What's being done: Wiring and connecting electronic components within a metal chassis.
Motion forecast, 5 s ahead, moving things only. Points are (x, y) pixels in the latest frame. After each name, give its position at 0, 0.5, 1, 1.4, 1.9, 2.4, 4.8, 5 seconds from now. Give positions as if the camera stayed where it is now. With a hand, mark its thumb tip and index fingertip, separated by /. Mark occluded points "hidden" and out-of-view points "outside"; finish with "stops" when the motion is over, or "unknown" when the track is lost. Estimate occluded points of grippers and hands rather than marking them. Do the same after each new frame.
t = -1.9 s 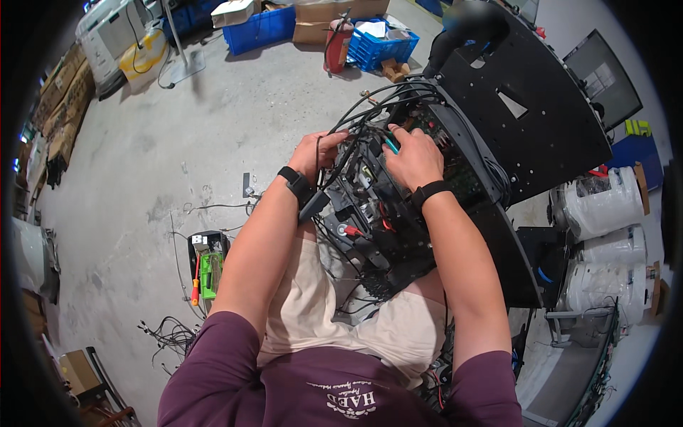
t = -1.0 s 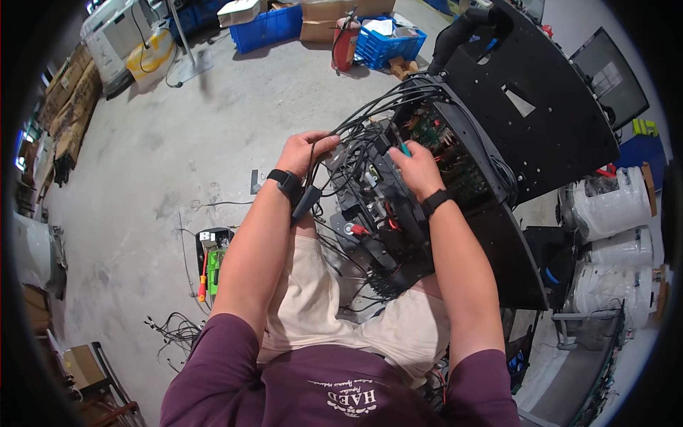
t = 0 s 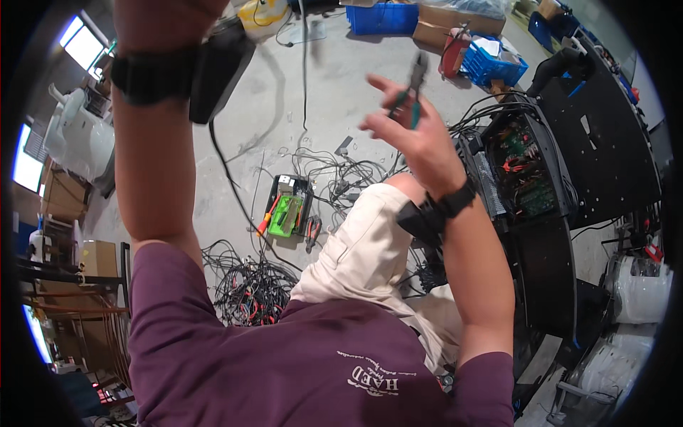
teal-handled cutting pliers: (413, 91) (367, 116) (425, 114) (432, 127) (466, 207) (477, 226) (482, 227) (481, 218)
thin black cable: (305, 75) (347, 117) (376, 150) (369, 117) (183, 172) (221, 284) hidden hidden
black cable bundle with inline modules: (347, 176) (347, 176) (347, 176) (347, 176) (347, 176) (347, 176) hidden (148, 177)
right hand: (374, 119)/(381, 113) (321, 165)/(340, 140) (395, 123)/(398, 120) (427, 127)/(410, 121) (468, 203)/(465, 195) (467, 227)/(468, 223) (468, 222)/(471, 218) (470, 215)/(470, 211)

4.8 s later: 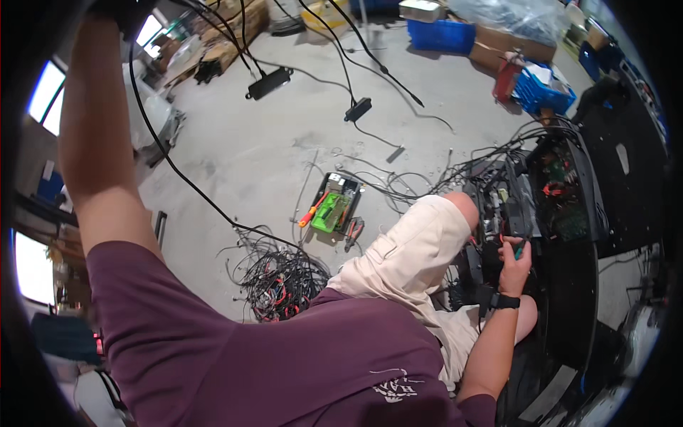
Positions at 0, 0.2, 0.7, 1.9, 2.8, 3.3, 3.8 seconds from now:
teal-handled cutting pliers: (516, 247) (517, 238) (512, 240) (516, 287) (515, 223) (495, 140) (522, 141)
black cable bundle with inline modules: hidden (218, 140) (211, 239) hidden hidden hidden hidden
thick black cable with metal connector: (518, 140) (518, 140) (518, 140) (504, 143) (468, 95) (478, 150) (495, 165)
right hand: (505, 240)/(507, 236) (507, 234)/(508, 231) (503, 235)/(504, 233) (503, 283)/(505, 285) (502, 218)/(503, 217) (495, 127)/(486, 127) (508, 139)/(515, 131)

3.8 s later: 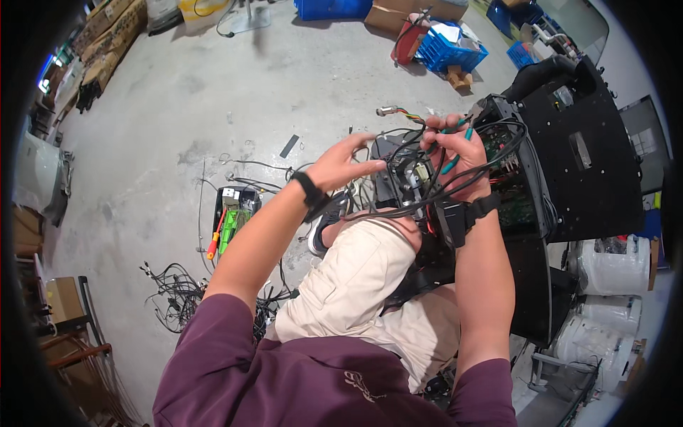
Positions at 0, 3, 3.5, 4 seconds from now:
teal-handled cutting pliers: (457, 137) (278, 114) (261, 244) (294, 298)
thick black cable with metal connector: (432, 187) (139, 210) (140, 206) (142, 201)
right hand: (439, 136)/(447, 123) (253, 145)/(250, 121) (248, 264)/(230, 239) (258, 300)/(247, 288)

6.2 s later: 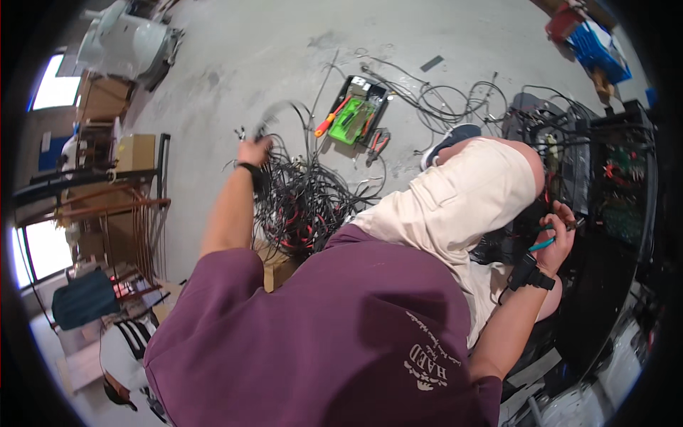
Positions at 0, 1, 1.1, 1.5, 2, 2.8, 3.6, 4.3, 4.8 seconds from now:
teal-handled cutting pliers: (555, 235) (555, 237) (555, 236) (551, 235) (549, 233) (554, 220) (547, 240) (539, 254) (535, 239)
thick black cable with metal connector: (277, 133) (224, 127) (223, 124) (211, 94) (220, 73) (164, 154) hidden hidden hidden
pair of long black cables: (582, 133) (582, 133) (582, 133) (582, 133) (582, 133) (582, 133) (582, 133) (582, 133) (556, 62)
left hand: (270, 141)/(266, 143) (203, 121)/(205, 126) (202, 117)/(204, 122) (181, 84)/(189, 91) (180, 63)/(189, 66) (145, 151)/(146, 152) outside/(311, 2) (544, 159)/(547, 121) (482, 42)/(476, 42)
right hand: (555, 217)/(561, 204) (558, 219)/(561, 209) (558, 219)/(561, 209) (555, 218)/(557, 209) (556, 216)/(557, 207) (560, 204)/(560, 196) (565, 229)/(550, 221) (544, 245)/(542, 231) (541, 229)/(539, 217)

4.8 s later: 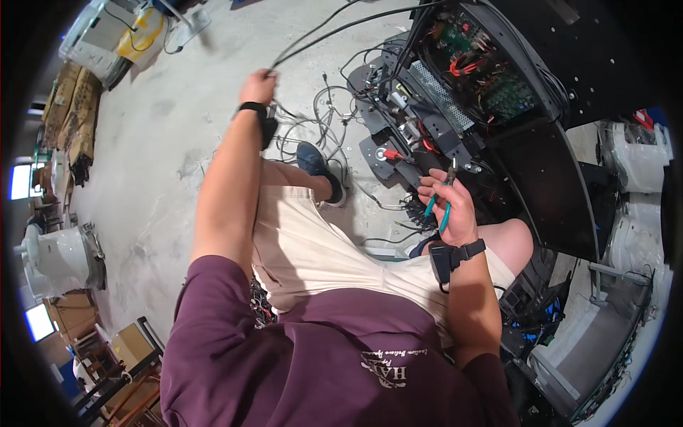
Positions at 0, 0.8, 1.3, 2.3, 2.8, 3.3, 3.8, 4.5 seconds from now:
teal-handled cutting pliers: (443, 194) (450, 197) (528, 205) (551, 169) (545, 200) (502, 210) (490, 202) (482, 204)
pair of long black cables: (341, 27) (301, 44) hidden hidden (401, 68) stops
bunch of loose black and grey cables: (320, 120) (320, 120) (320, 120) (320, 120) (320, 120) (291, 103) (291, 114) (298, 141)
left hand: (277, 75)/(274, 78) (215, 97)/(213, 99) (324, 114)/(311, 115) (345, 85)/(354, 59) (322, 168)/(306, 155) (345, 152)/(324, 149) (321, 163)/(313, 163) (318, 188)/(319, 182)
right hand: (439, 183)/(432, 171) (445, 187)/(438, 172) (515, 197)/(520, 181) (535, 154)/(546, 160) (530, 186)/(537, 188) (488, 206)/(493, 207) (479, 202)/(483, 200) (468, 200)/(472, 197)

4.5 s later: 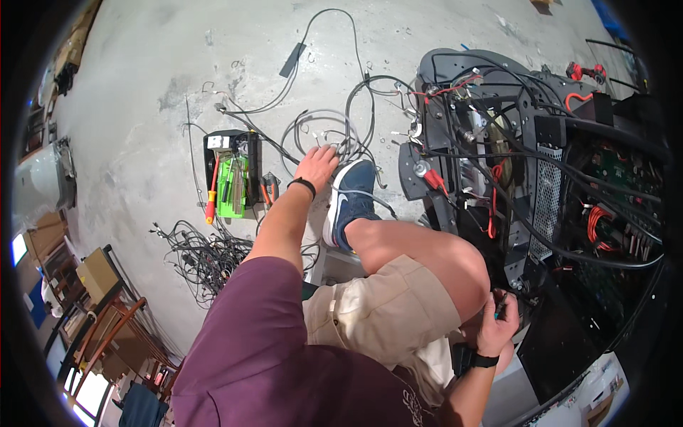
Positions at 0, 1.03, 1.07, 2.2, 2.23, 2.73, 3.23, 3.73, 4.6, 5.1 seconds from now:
teal-handled cutting pliers: (499, 310) (507, 311) (508, 311) (510, 260) (512, 260) (511, 258) (502, 279) (488, 283) (489, 283) (477, 309)
bunch of loose black and grey cables: (326, 130) (211, 54) (184, 50) (100, 357) (109, 360) (219, 281) hidden hidden hidden hidden
thin black cable with white connectors: hidden hidden hidden (306, 135) (306, 135) (306, 135) (306, 135) (298, 134) (213, 322) hidden
left hand: (327, 168)/(331, 160) (203, 45)/(198, 59) (171, 38)/(172, 53) (64, 352)/(67, 358) (70, 350)/(71, 357) (197, 302)/(178, 290) (264, 188)/(252, 179) (246, 197)/(243, 192) (219, 315)/(218, 320) (332, 161)/(326, 154)
right hand: (491, 297)/(495, 295) (501, 304)/(505, 301) (502, 303)/(506, 299) (500, 257)/(500, 246) (500, 255)/(500, 244) (501, 256)/(502, 246) (491, 274)/(495, 266) (477, 283)/(481, 277) (477, 283)/(481, 274) (468, 308)/(471, 306)

